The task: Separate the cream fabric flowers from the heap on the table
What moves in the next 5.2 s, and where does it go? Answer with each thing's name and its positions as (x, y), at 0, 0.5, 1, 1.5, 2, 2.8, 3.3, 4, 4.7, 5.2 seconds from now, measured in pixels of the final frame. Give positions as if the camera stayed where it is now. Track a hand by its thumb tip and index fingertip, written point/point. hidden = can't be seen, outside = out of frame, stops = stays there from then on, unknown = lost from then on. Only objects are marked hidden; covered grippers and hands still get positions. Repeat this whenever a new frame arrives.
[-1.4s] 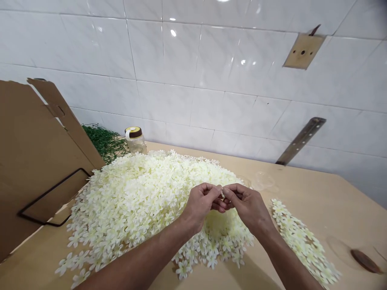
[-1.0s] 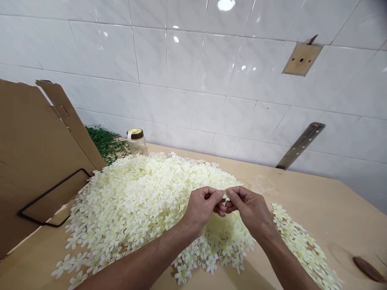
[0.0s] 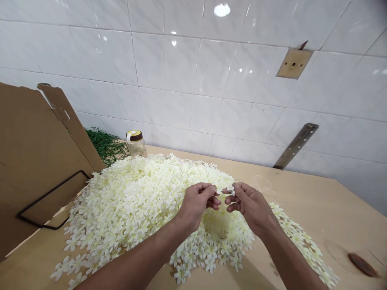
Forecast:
small stack of cream fabric flowers: (216, 192) (214, 188) (218, 193) (220, 193) stops
left hand: (219, 187)/(217, 192) (217, 184)/(215, 188) (219, 186)/(217, 190) (222, 191)/(220, 198) (224, 190)/(223, 199) (226, 192)/(222, 197) (224, 191)/(221, 194) (220, 193)/(220, 193) stops
right hand: (233, 183)/(230, 191) (230, 193)/(229, 187) (225, 199)/(225, 193) (223, 194)/(223, 190) (225, 192)/(225, 197) (225, 191)/(226, 199) (224, 191)/(224, 199) (222, 191)/(222, 196) (224, 190)/(222, 199) (225, 191)/(225, 200)

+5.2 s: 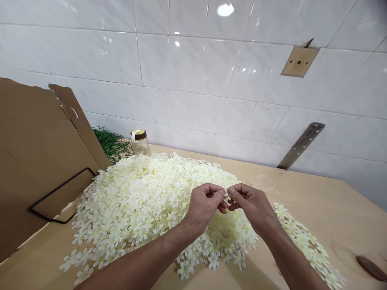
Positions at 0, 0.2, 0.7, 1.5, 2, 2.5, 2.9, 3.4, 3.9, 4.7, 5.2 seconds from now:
small stack of cream fabric flowers: (225, 193) (224, 193) (225, 194) (223, 191) (224, 191) (225, 194) (225, 195) (225, 192) (223, 194) (218, 189) (219, 191)
left hand: (225, 192)/(225, 193) (226, 193)/(226, 193) (223, 193)/(224, 193) (224, 190)/(225, 191) (224, 186)/(225, 192) (225, 193)/(223, 198) (227, 193)/(224, 201) (226, 195)/(223, 201) (226, 192)/(229, 201) (216, 186)/(218, 191) (218, 188)/(219, 192)
right hand: (229, 189)/(229, 198) (230, 187)/(229, 199) (227, 190)/(226, 197) (232, 185)/(226, 187) (229, 189)/(230, 199) (226, 191)/(228, 202) (227, 191)/(231, 203) (227, 191)/(225, 184) (227, 193)/(225, 199) (225, 194)/(222, 189) (231, 190)/(233, 205)

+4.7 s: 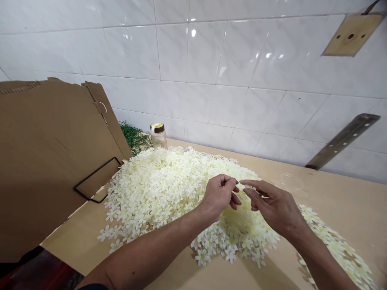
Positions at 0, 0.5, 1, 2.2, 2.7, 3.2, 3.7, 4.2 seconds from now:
small stack of cream fabric flowers: (238, 184) (239, 186) (239, 186) (241, 186) (247, 188) (242, 185) (243, 186) (247, 187)
left hand: (236, 181)/(237, 186) (237, 183)/(239, 187) (237, 184)/(240, 187) (242, 185)/(243, 190) (249, 186)/(248, 192) (243, 183)/(242, 190) (245, 182)/(243, 192) (250, 184)/(248, 193)
right hand: (245, 190)/(241, 185) (253, 186)/(253, 201) (250, 189)/(248, 187) (259, 181)/(250, 182) (253, 185)/(251, 192) (245, 189)/(246, 185) (247, 187)/(243, 187) (247, 185)/(250, 190)

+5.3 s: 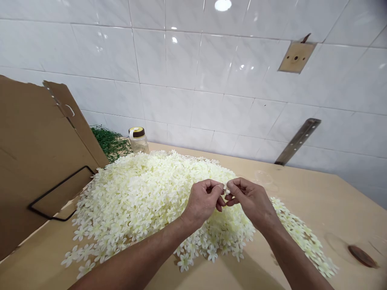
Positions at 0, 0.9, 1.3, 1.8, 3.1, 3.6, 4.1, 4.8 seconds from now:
small stack of cream fabric flowers: (224, 189) (223, 188) (223, 188) (218, 183) (223, 188) (224, 190) (224, 191) (219, 186)
cream fabric flower: (227, 191) (226, 188) (227, 188) (233, 182) hidden hidden hidden hidden
cream fabric flower: hidden hidden hidden hidden hidden (226, 191) (227, 193) (234, 185)
left hand: (225, 185)/(225, 193) (224, 185)/(224, 192) (227, 185)/(225, 192) (220, 179)/(219, 187) (224, 186)/(225, 195) (226, 187)/(227, 195) (226, 188)/(226, 196) (221, 182)/(221, 191)
right hand: (228, 184)/(227, 191) (229, 183)/(228, 191) (230, 181)/(229, 189) (237, 178)/(233, 186) (225, 187)/(226, 189) (227, 183)/(228, 192) (227, 183)/(227, 192) (235, 178)/(233, 186)

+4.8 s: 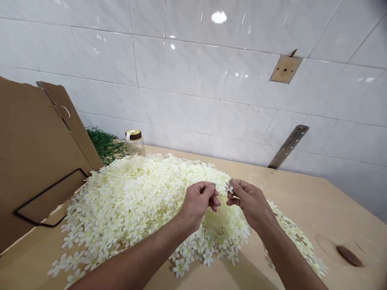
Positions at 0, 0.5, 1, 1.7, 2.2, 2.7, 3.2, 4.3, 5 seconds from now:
cream fabric flower: hidden hidden hidden hidden hidden hidden hidden (223, 193) (223, 220)
left hand: (217, 185)/(217, 194) (212, 180)/(212, 188) (219, 188)/(220, 196) (222, 189)/(222, 197) (220, 189)/(221, 195) (214, 184)/(215, 187) (212, 182)/(213, 184) (221, 190)/(222, 195) (213, 183)/(213, 187)
right hand: (231, 181)/(228, 189) (229, 183)/(227, 189) (222, 190)/(220, 187) (225, 186)/(224, 194) (225, 185)/(224, 191) (230, 181)/(227, 190) (232, 182)/(228, 191) (226, 185)/(225, 193) (231, 183)/(226, 189)

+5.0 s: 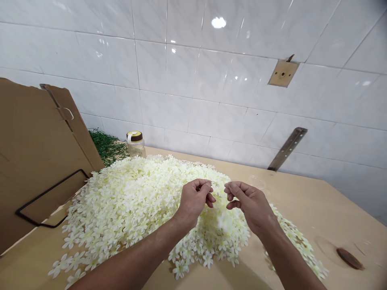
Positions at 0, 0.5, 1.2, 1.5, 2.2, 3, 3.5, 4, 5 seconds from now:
small stack of cream fabric flowers: (212, 187) (217, 189) (220, 193) (221, 193) (222, 193) (220, 192) (217, 189) (221, 190) (221, 193)
left hand: (213, 184)/(213, 189) (217, 188)/(218, 193) (220, 193)/(221, 197) (221, 191)/(222, 197) (223, 190)/(223, 197) (220, 189)/(221, 196) (217, 186)/(218, 192) (223, 187)/(221, 195) (220, 190)/(219, 196)
right hand: (231, 184)/(225, 190) (222, 190)/(223, 188) (224, 189)/(224, 194) (227, 188)/(225, 196) (227, 187)/(222, 195) (222, 190)/(221, 198) (228, 186)/(231, 202) (225, 188)/(231, 206) (225, 190)/(224, 203)

